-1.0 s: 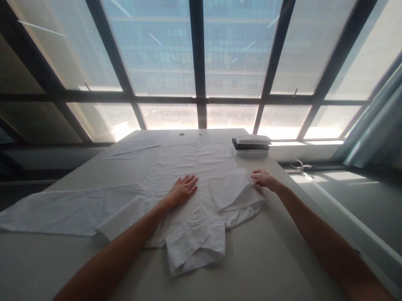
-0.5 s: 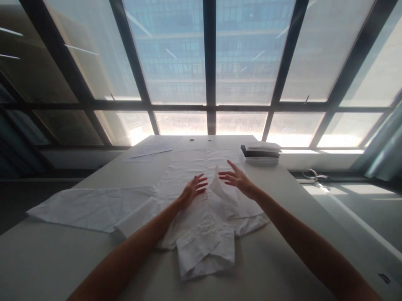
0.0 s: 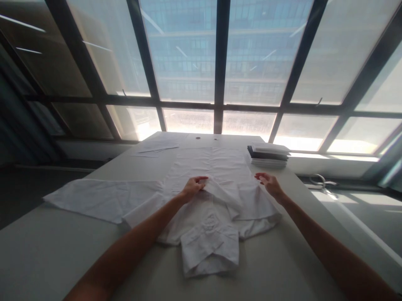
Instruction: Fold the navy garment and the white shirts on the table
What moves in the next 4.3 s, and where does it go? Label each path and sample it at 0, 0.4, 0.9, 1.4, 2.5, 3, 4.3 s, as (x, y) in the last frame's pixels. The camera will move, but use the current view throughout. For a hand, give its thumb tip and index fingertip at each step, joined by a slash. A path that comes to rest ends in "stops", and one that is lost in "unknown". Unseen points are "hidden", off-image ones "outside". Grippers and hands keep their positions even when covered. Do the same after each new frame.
left hand: (207, 184)/(206, 175) (186, 158)/(185, 155) (176, 154)/(176, 150) (178, 158)/(176, 157) (194, 167)/(192, 163) (193, 166)/(189, 161) (215, 174)/(214, 166)
right hand: (257, 176)/(254, 175) (257, 180)/(252, 180) (255, 182)/(251, 179) (250, 178)/(247, 178) (253, 179)/(251, 178) (237, 191)/(238, 181) (240, 189)/(236, 181)

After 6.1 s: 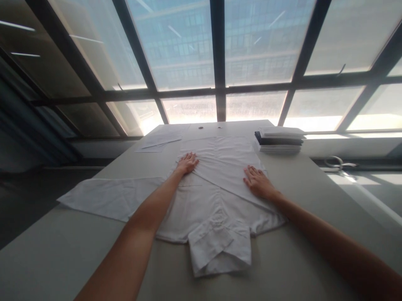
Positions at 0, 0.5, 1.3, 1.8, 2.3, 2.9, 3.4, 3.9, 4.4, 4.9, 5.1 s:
left hand: (198, 161)/(195, 155) (197, 160)/(195, 154) (198, 159)/(195, 153) (194, 157)/(192, 154) (191, 155)/(191, 151) (209, 166)/(208, 159) unknown
right hand: (245, 179)/(244, 170) (268, 169)/(269, 165) (252, 188)/(251, 176) (275, 178)/(272, 173) (273, 180)/(271, 174) (273, 180)/(270, 174) (270, 178)/(267, 171) (219, 181)/(218, 171) unknown

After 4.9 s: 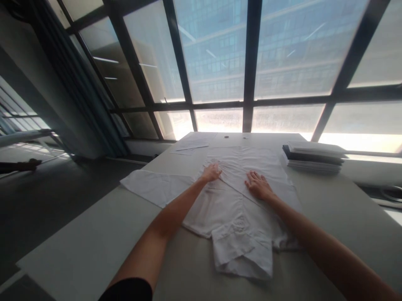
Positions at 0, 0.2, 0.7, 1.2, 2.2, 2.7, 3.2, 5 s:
left hand: (220, 170)/(218, 164) (204, 176)/(203, 168) (144, 186)/(140, 185) (152, 169)/(155, 164) (201, 181)/(199, 180) (227, 189)/(227, 174) (198, 176)/(202, 171) (201, 174)/(202, 178)
right hand: (246, 181)/(247, 173) (246, 182)/(247, 174) (248, 182)/(248, 175) (247, 182)/(249, 175) (247, 182)/(247, 174) (224, 187)/(226, 173) (251, 161)/(250, 164) (266, 141)/(266, 142)

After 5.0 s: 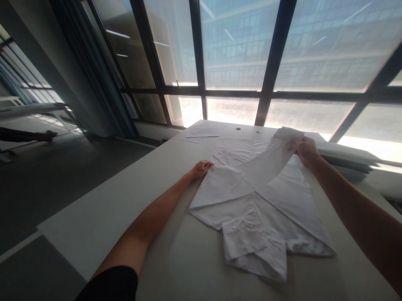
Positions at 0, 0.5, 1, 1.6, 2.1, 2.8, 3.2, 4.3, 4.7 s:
left hand: (212, 164)/(212, 168) (206, 161)/(205, 165) (202, 161)/(205, 161) (205, 167)/(206, 164) (212, 172)/(215, 168) (213, 199)/(217, 186) (215, 173)/(213, 166) (229, 185)/(230, 174) (210, 170)/(211, 163)
right hand: (289, 137)/(289, 138) (290, 144)/(289, 143) (288, 165)/(288, 165) (292, 167)/(290, 164) (293, 167)/(290, 166) (290, 166)/(295, 160) (289, 166)/(297, 158) (271, 165)/(272, 159) (275, 165)/(277, 159)

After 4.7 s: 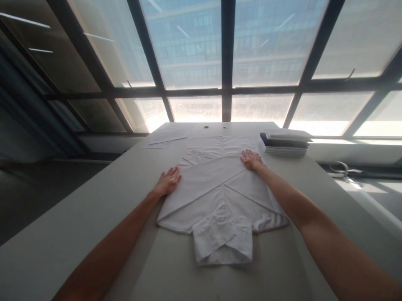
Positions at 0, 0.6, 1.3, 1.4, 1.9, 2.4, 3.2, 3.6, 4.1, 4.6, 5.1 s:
left hand: (180, 176)/(180, 169) (201, 187)/(204, 177) (201, 186)/(204, 177) (201, 187)/(206, 178) (201, 189)/(206, 180) (193, 182)/(194, 172) (206, 211)/(214, 197) (195, 251)/(211, 221) (205, 218)/(204, 222) (204, 210)/(200, 206) (217, 208)/(224, 199)
right hand: (242, 157)/(243, 151) (213, 175)/(214, 165) (239, 161)/(239, 152) (225, 164)/(225, 155) (213, 168)/(212, 160) (232, 160)/(233, 155) (233, 204)/(227, 190) (257, 235)/(240, 219) (243, 222)/(244, 227) (241, 207)/(241, 194) (232, 201)/(222, 187)

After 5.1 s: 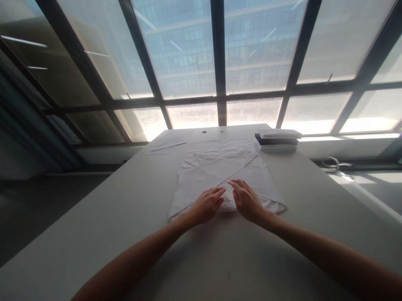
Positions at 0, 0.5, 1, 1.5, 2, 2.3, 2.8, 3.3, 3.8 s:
left hand: (221, 201)/(227, 193) (230, 211)/(233, 194) (222, 208)/(227, 195) (214, 193)/(220, 185) (221, 210)/(228, 197) (221, 210)/(228, 197) (227, 202)/(233, 191) (240, 194)/(242, 185) (240, 194)/(242, 186)
right hand: (234, 193)/(225, 182) (223, 210)/(227, 191) (250, 223)/(250, 203) (249, 207)/(246, 190) (221, 214)/(217, 193) (236, 218)/(232, 198) (243, 215)/(237, 204) (268, 182)/(262, 179) (268, 178)/(268, 180)

